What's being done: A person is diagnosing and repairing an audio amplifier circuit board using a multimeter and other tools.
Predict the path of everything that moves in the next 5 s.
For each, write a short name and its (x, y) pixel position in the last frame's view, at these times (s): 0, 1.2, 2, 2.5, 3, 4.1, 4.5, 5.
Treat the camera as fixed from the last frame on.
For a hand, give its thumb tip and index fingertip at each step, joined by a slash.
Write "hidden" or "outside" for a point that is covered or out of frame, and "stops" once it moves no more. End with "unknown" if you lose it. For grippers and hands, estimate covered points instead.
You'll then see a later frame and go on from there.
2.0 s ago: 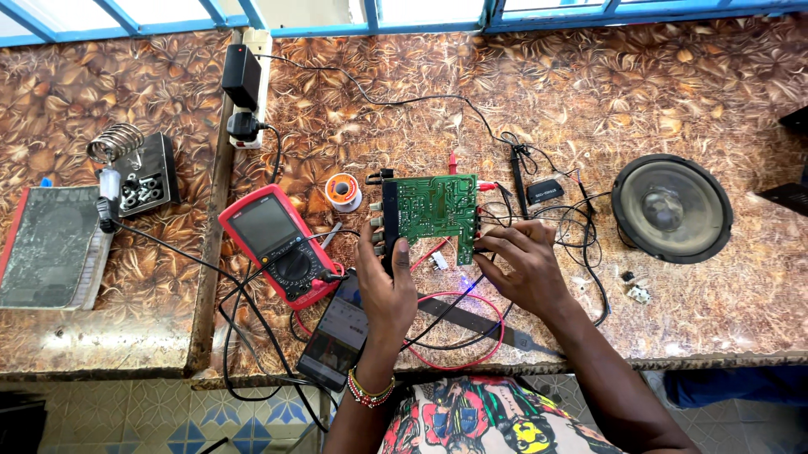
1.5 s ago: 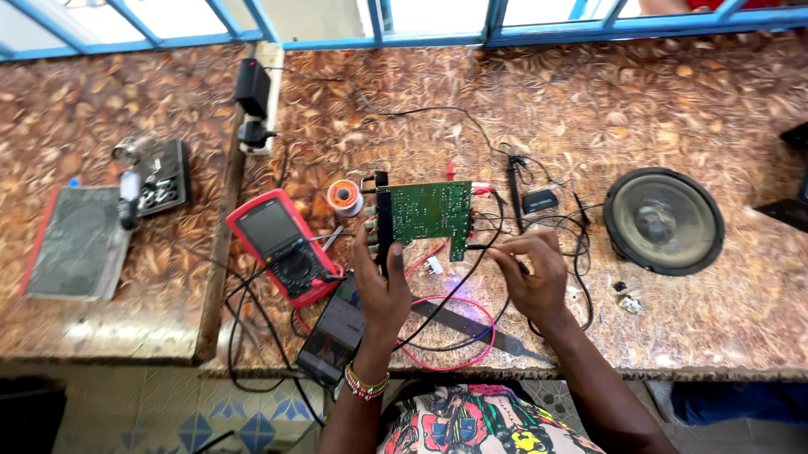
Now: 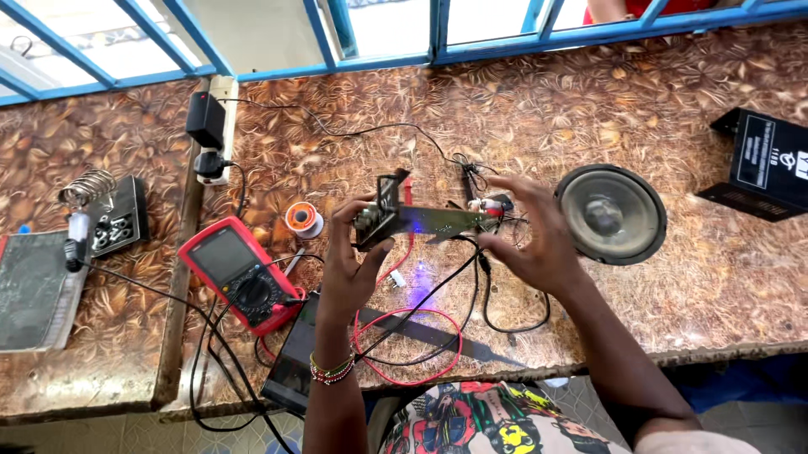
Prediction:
amplifier circuit board: (427, 221) (419, 249) (419, 249) (422, 254) (421, 254) (421, 260) (417, 260) (412, 256)
black power cable with barrel plug: hidden (476, 215) (488, 229) (490, 230) (486, 229) (481, 229) (478, 231) (487, 219)
left hand: (389, 241)/(366, 205) (374, 230)/(371, 204) (388, 256)/(373, 187) (398, 255)/(376, 188) (406, 251)/(397, 199) (398, 256)/(390, 212) (397, 248)/(391, 213) (392, 247)/(393, 210)
right hand: (482, 227)/(498, 186) (446, 282)/(444, 272) (478, 236)/(478, 223) (481, 233)/(483, 219) (476, 236)/(476, 218) (475, 232)/(470, 219) (477, 236)/(472, 223) (486, 226)/(479, 214)

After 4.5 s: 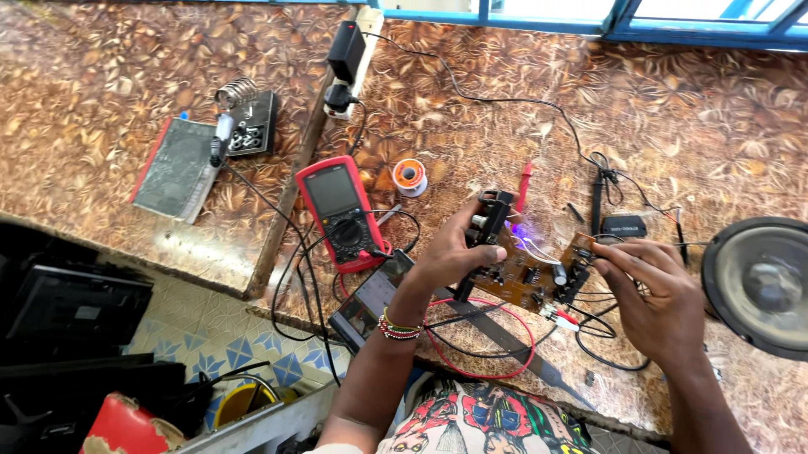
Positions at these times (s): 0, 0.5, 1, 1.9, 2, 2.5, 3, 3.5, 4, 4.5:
black power cable with barrel plug: (600, 259) (618, 249) (646, 246) (613, 252) (611, 253) (611, 252) (609, 253) (606, 254) stops
right hand: (597, 264)/(595, 247) (614, 257)/(608, 240) (640, 252)/(636, 238) (617, 248)/(602, 245) (621, 252)/(595, 239) (613, 263)/(614, 249) (608, 260)/(610, 244) (604, 259)/(602, 247) stops

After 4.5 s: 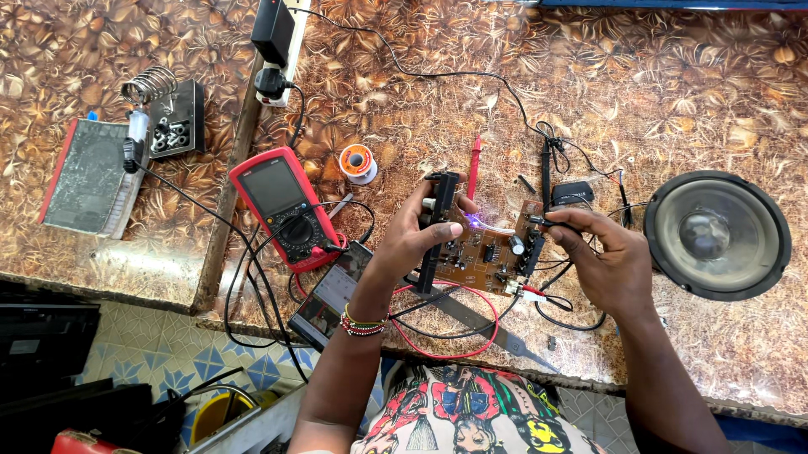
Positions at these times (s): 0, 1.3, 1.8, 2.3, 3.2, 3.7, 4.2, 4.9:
amplifier circuit board: (476, 250) (479, 228) (478, 227) (480, 229) (481, 234) (484, 242) (477, 235) (471, 232)
black power cable with barrel plug: (552, 223) (536, 184) (536, 184) (536, 184) (553, 204) (537, 185) stops
left hand: (459, 234)/(463, 180) (457, 202)/(443, 178) (457, 202)/(445, 176) (454, 201)/(448, 166) (456, 230)/(453, 171) (458, 224)/(465, 191) (447, 210)/(454, 181) (441, 207)/(444, 183)
right hand: (556, 229)/(552, 217) (475, 284)/(497, 227) (490, 271)/(504, 239) (577, 221)/(563, 204) (549, 231)/(547, 211) (541, 236)/(548, 207) (480, 282)/(494, 230) (476, 288)/(494, 251)

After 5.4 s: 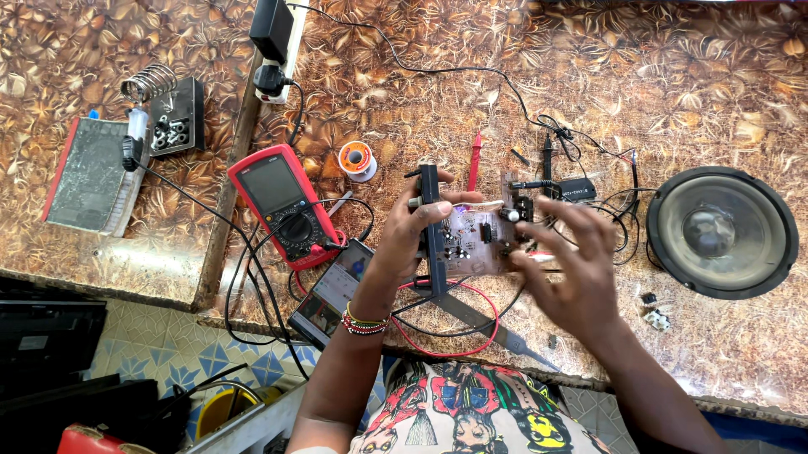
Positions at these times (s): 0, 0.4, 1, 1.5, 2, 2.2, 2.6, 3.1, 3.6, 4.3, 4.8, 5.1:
amplifier circuit board: (476, 235) (481, 255) stops
black power cable with barrel plug: (534, 184) (559, 224) (563, 224) (566, 219) (574, 218) (590, 213) (605, 217) (586, 220) (580, 220) (568, 222) (566, 221) (570, 214)
left hand: (445, 208)/(451, 179) (463, 239)/(476, 194) (457, 239)/(477, 193) (453, 233)/(473, 187) (456, 236)/(472, 190) (456, 236)/(473, 191) (458, 235)/(475, 189) (458, 234)/(472, 197) (456, 234)/(473, 201) stops
right hand: (512, 261)/(516, 233) (545, 232)/(549, 215) (559, 222)/(550, 215) (568, 217)/(561, 209) (575, 216)/(557, 210) (577, 212)/(565, 195) (584, 215)/(593, 206) (577, 220)/(567, 207) (572, 216)/(575, 199) (564, 218)/(562, 194) (560, 220)/(560, 198) (567, 217)/(566, 191)

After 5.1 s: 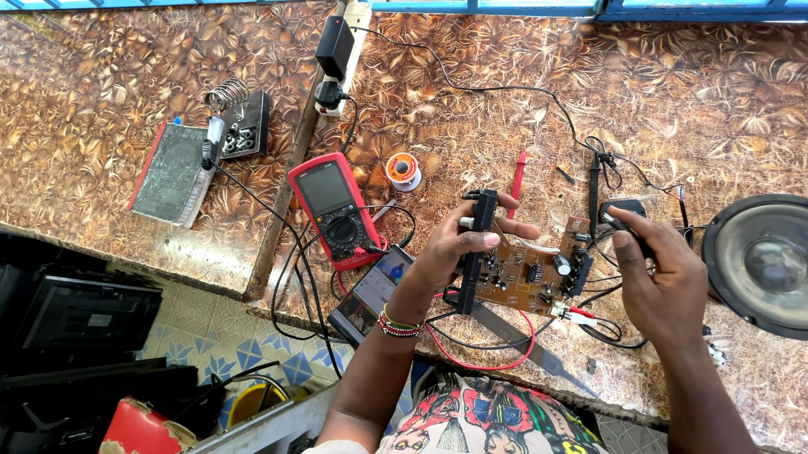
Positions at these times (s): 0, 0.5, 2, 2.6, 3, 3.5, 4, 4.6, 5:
black power cable with barrel plug: (620, 226) (618, 231) (606, 234) stops
right hand: (615, 236)/(615, 210) (635, 240)/(616, 225) (630, 235)/(612, 222) (630, 234)/(610, 222) (630, 233)/(610, 221) (630, 233)/(611, 220) (625, 234)/(607, 221) stops

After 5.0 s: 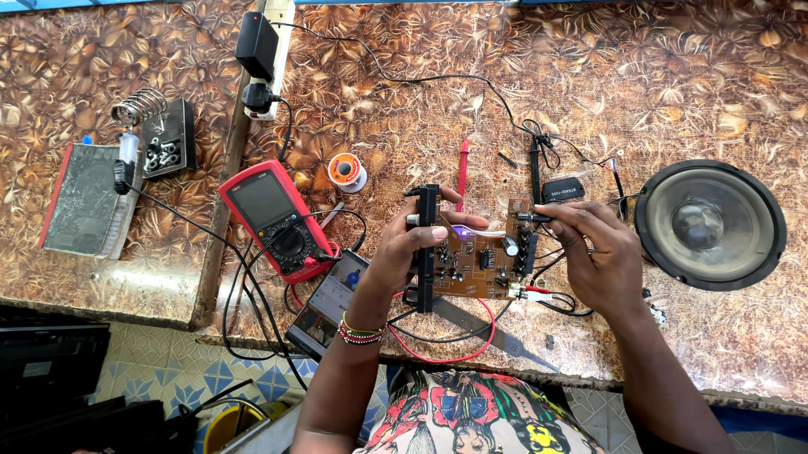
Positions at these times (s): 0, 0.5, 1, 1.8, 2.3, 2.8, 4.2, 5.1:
amplifier circuit board: (473, 255) (472, 253) (472, 254) (475, 259) (479, 265) (478, 261) (460, 228) (460, 228)
black power cable with barrel plug: (539, 218) (537, 217) (537, 218) hidden hidden hidden (521, 173) (521, 173)
left hand: (439, 236)/(455, 198) (437, 235)/(455, 198) (439, 241)/(458, 197) (450, 251)/(476, 197) (459, 257)/(480, 201) (463, 261)/(485, 202) (427, 210)/(433, 174) (425, 210)/(429, 175)
right hand: (556, 218)/(539, 206) (554, 216)/(536, 206) (556, 216)/(539, 205) (523, 252)/(523, 229) (512, 263)/(509, 257) (503, 276)/(495, 266) (474, 302)/(481, 230) (474, 301)/(481, 230)

